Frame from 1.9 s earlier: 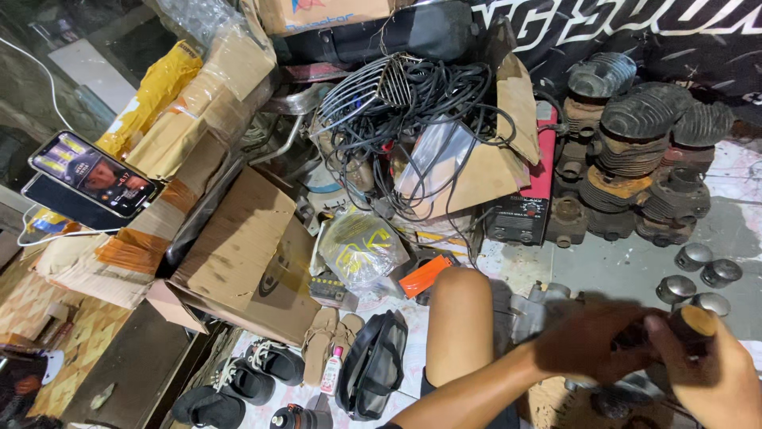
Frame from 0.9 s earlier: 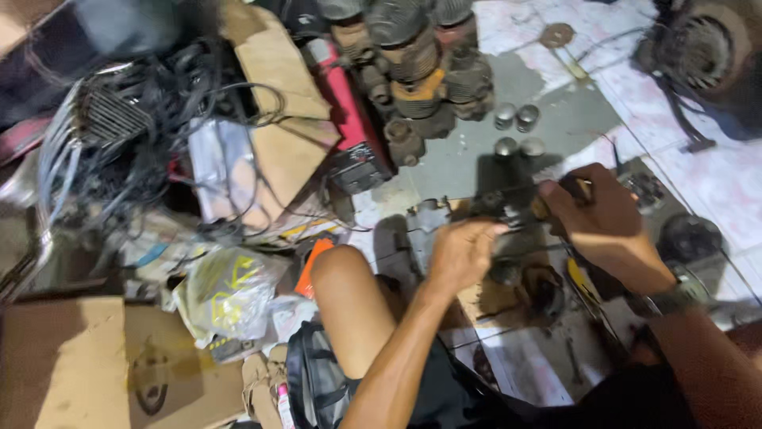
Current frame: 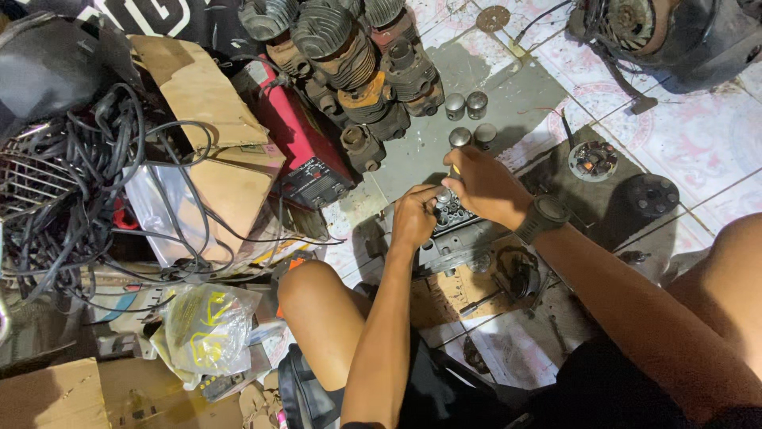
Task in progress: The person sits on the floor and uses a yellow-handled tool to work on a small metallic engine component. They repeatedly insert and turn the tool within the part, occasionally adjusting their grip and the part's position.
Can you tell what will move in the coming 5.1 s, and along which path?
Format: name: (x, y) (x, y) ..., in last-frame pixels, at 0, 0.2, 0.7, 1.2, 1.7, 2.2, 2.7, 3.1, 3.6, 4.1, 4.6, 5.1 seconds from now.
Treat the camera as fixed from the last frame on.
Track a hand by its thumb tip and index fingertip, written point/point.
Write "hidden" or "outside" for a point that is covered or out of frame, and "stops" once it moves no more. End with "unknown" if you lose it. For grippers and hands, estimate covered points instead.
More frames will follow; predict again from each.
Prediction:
left hand: (432, 201)/(445, 189) (433, 201)/(446, 190) (437, 201)/(444, 191) (443, 197)/(445, 191) (437, 199)/(442, 196) (436, 201)/(434, 207) (434, 200)/(438, 204) (442, 196)/(442, 197) (436, 197)/(439, 202) (435, 197)/(442, 195) stops
right hand: (451, 181)/(447, 165) (448, 182)/(448, 166) (447, 183)/(449, 167) (445, 181)/(444, 166) (431, 174)/(448, 175) (433, 182)/(444, 175) (436, 182)/(446, 174) (438, 181)/(447, 167) (437, 170)/(447, 174) (430, 168)/(439, 176) stops

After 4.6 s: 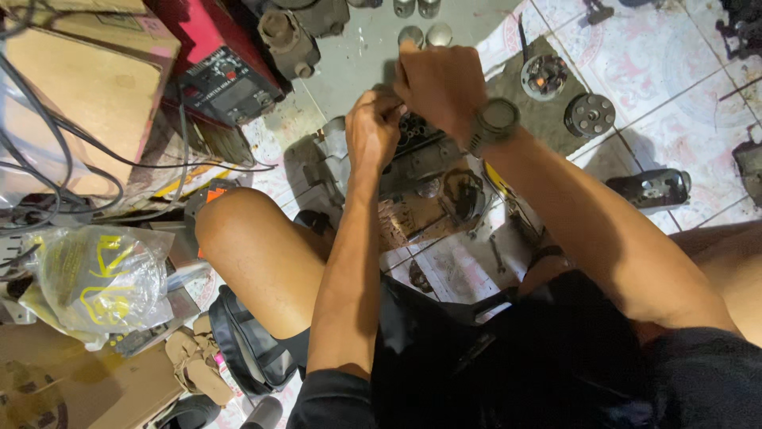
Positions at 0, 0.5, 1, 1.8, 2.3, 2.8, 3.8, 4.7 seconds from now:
yellow and black screwdriver: hidden hidden (404, 72) (437, 91) (438, 83) (416, 81) (405, 80) (335, 87)
left hand: (402, 105)/(405, 101) (401, 108)/(406, 101) (411, 103)/(399, 88) (455, 110)/(443, 88) (458, 106)/(446, 93) (434, 103)/(423, 94) (432, 100)/(410, 92) (367, 99)/(350, 94)
right hand: (395, 66)/(414, 77) (391, 61)/(414, 70) (396, 64)/(424, 57) (555, 97)/(548, 112) (525, 149)/(519, 145) (488, 141)/(496, 136) (503, 159)/(508, 161) (468, 76)/(481, 23)

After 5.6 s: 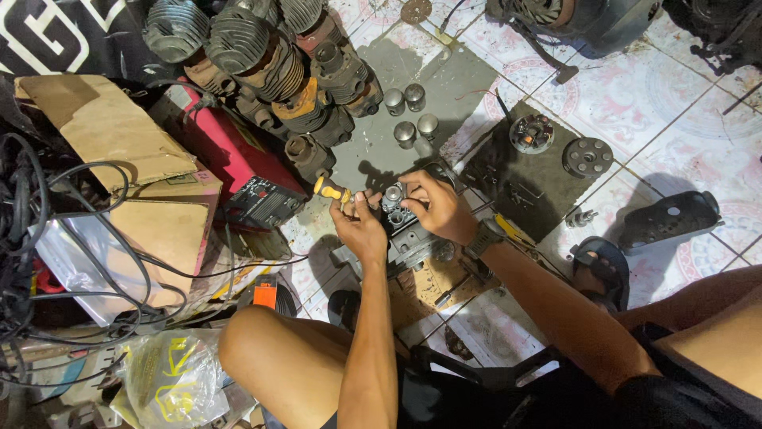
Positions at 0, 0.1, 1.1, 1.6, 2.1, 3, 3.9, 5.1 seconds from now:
yellow and black screwdriver: (332, 192) (333, 191) (362, 178) (357, 183) (355, 183) (347, 185) (329, 193) (331, 192)
left hand: (360, 194)/(347, 193) (359, 195)/(346, 193) (388, 186)/(373, 181) (378, 197)/(365, 190) (376, 197)/(365, 190) (372, 192)/(361, 189) (357, 197)/(346, 195) (360, 196)/(347, 193)
right hand: (400, 204)/(395, 182) (401, 203)/(396, 183) (533, 210)/(543, 200) (523, 206)/(531, 206) (519, 200)/(520, 193) (505, 195)/(510, 192) (400, 203)/(393, 202) (401, 199)/(389, 199)

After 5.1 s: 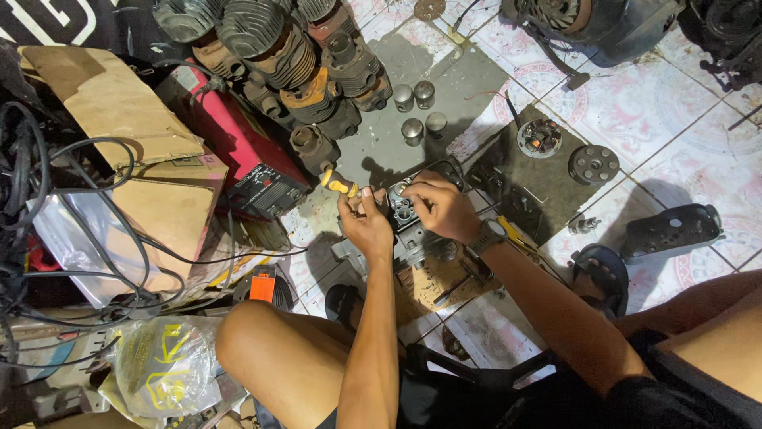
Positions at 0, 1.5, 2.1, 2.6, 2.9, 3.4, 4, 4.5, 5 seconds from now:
yellow and black screwdriver: (339, 185) (351, 176) (380, 180) (392, 172) (396, 169) (402, 172) (404, 175) (400, 177) (398, 177)
left hand: (369, 190)/(356, 186) (374, 189)/(358, 179) (404, 194)/(398, 179) (402, 194)/(390, 171) (400, 194)/(390, 175) (397, 195)/(392, 178) stops
right hand: (411, 195)/(399, 194) (406, 200)/(399, 194) (396, 184)/(390, 152) (396, 184)/(390, 152) (398, 183)/(393, 151) (397, 187)/(401, 157) (397, 191)/(407, 164) (396, 194)/(396, 164) (398, 192)/(398, 167)

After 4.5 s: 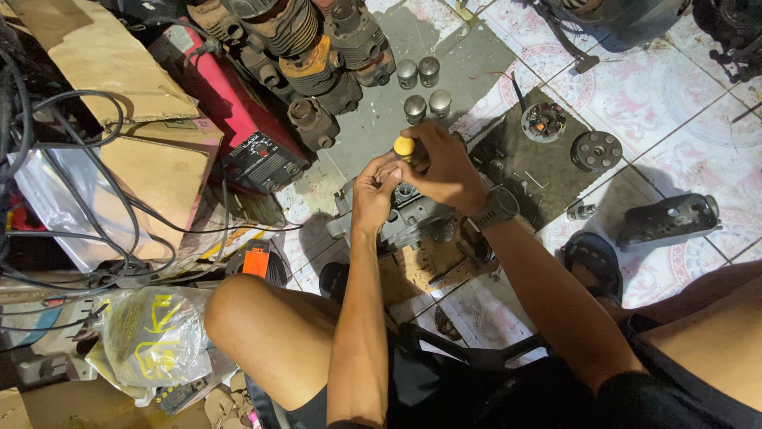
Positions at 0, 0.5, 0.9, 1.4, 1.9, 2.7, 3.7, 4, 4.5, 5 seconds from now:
right hand: (400, 165)/(402, 133) (403, 163)/(404, 136) (406, 160)/(409, 139) (403, 168)/(403, 144) (403, 160)/(402, 142) (398, 161)/(401, 143) (403, 161)/(399, 145) (404, 160)/(401, 145) (402, 160)/(401, 150) (404, 166)/(402, 153)

